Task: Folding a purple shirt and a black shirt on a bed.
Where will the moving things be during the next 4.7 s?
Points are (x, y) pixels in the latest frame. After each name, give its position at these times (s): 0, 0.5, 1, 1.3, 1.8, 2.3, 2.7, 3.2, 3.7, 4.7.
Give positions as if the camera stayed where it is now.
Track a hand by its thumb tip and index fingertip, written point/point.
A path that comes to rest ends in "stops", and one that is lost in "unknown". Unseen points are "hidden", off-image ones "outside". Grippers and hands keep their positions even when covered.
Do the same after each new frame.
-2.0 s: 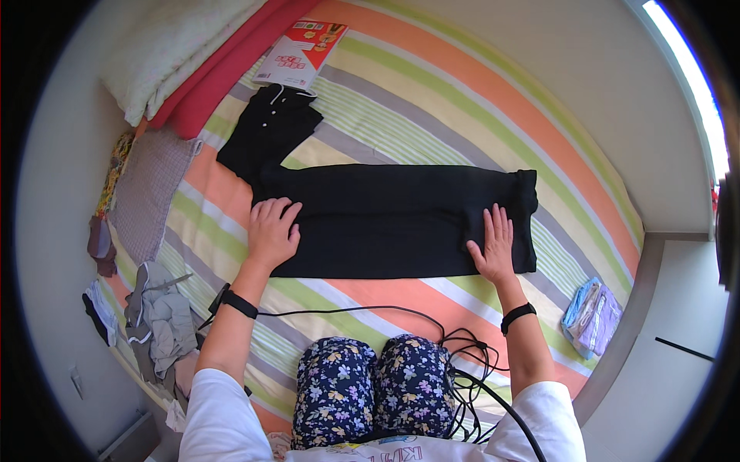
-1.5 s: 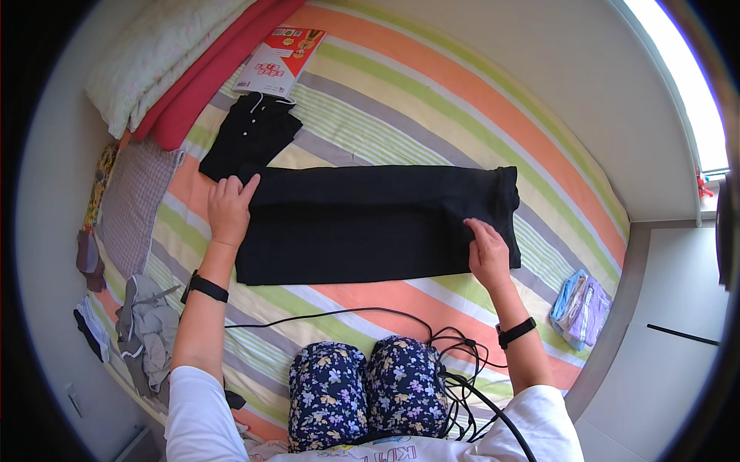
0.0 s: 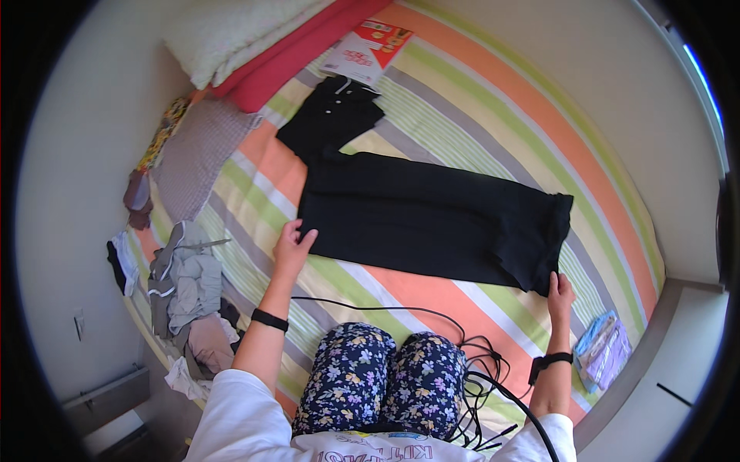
left hand: (313, 232)/(298, 218) (324, 214)/(313, 201) (313, 227)/(312, 220) (307, 219)/(308, 220) (307, 227)/(300, 233) (320, 191)/(308, 192) (316, 189)/(305, 187) (378, 189)/(374, 163) (408, 197)/(404, 168) (329, 196)/(327, 194)
right hand: (553, 274)/(554, 284) (553, 277)/(552, 280) (547, 274)/(545, 281) (553, 273)/(552, 286) (549, 289)/(552, 295) (492, 275)/(507, 248) (497, 273)/(504, 248) (546, 223)/(557, 209) (466, 210)/(471, 186) (420, 231)/(423, 206)

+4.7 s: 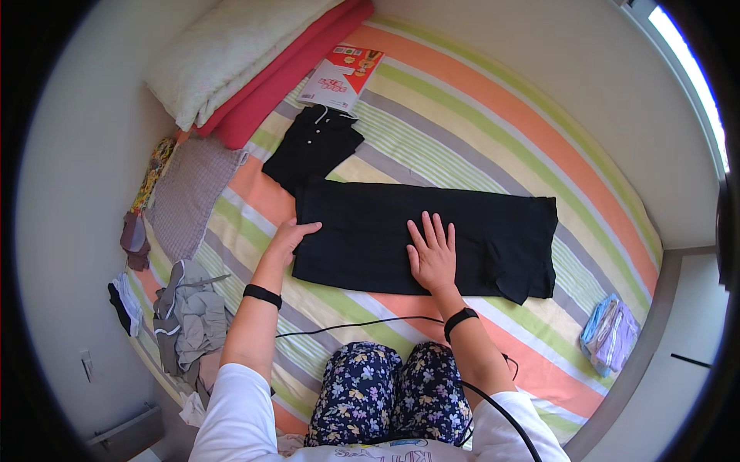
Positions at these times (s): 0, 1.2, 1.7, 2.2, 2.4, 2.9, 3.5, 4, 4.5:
black crew-neck T-shirt: (423, 239) (465, 241) (464, 242) (469, 242) (470, 240) (501, 242) (521, 247) stops
left hand: (320, 224)/(318, 221) (401, 275)/(393, 276) (401, 280)/(394, 287) (397, 278)/(398, 280) (399, 274)/(394, 266) (431, 270)/(415, 252) (393, 263)/(365, 240) stops
right hand: (411, 247)/(411, 222) (456, 213)/(464, 211) (398, 175)/(402, 173) (432, 209)/(446, 186) (421, 216)/(442, 195) (473, 232)/(476, 208) (555, 249)/(562, 237) (540, 228)/(551, 213) (544, 251)/(533, 253)

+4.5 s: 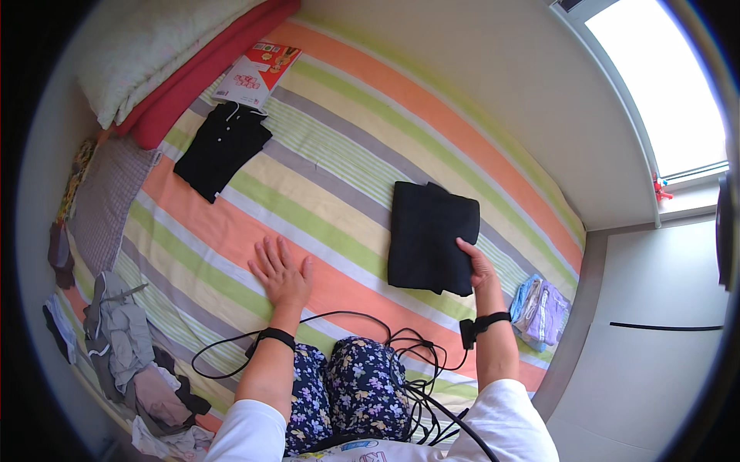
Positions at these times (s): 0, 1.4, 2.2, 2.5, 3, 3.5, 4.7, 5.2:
black crew-neck T-shirt: (432, 238) (346, 244) (349, 243) (337, 207) (322, 234) (323, 239) (322, 240) (319, 231)
left hand: (307, 260)/(278, 238) (297, 232)/(276, 212) (309, 240)/(306, 233) (280, 246)/(280, 232) (313, 274)/(313, 251) (371, 273)/(375, 247) (238, 247)/(226, 229) (296, 387)/(298, 373)
right hand: (458, 238)/(446, 241) (393, 212)/(397, 189) (382, 215)/(389, 209) (409, 226)/(402, 207) (345, 275)/(340, 253) (373, 186)/(373, 179) (424, 227)/(419, 229) (331, 260)/(326, 260)

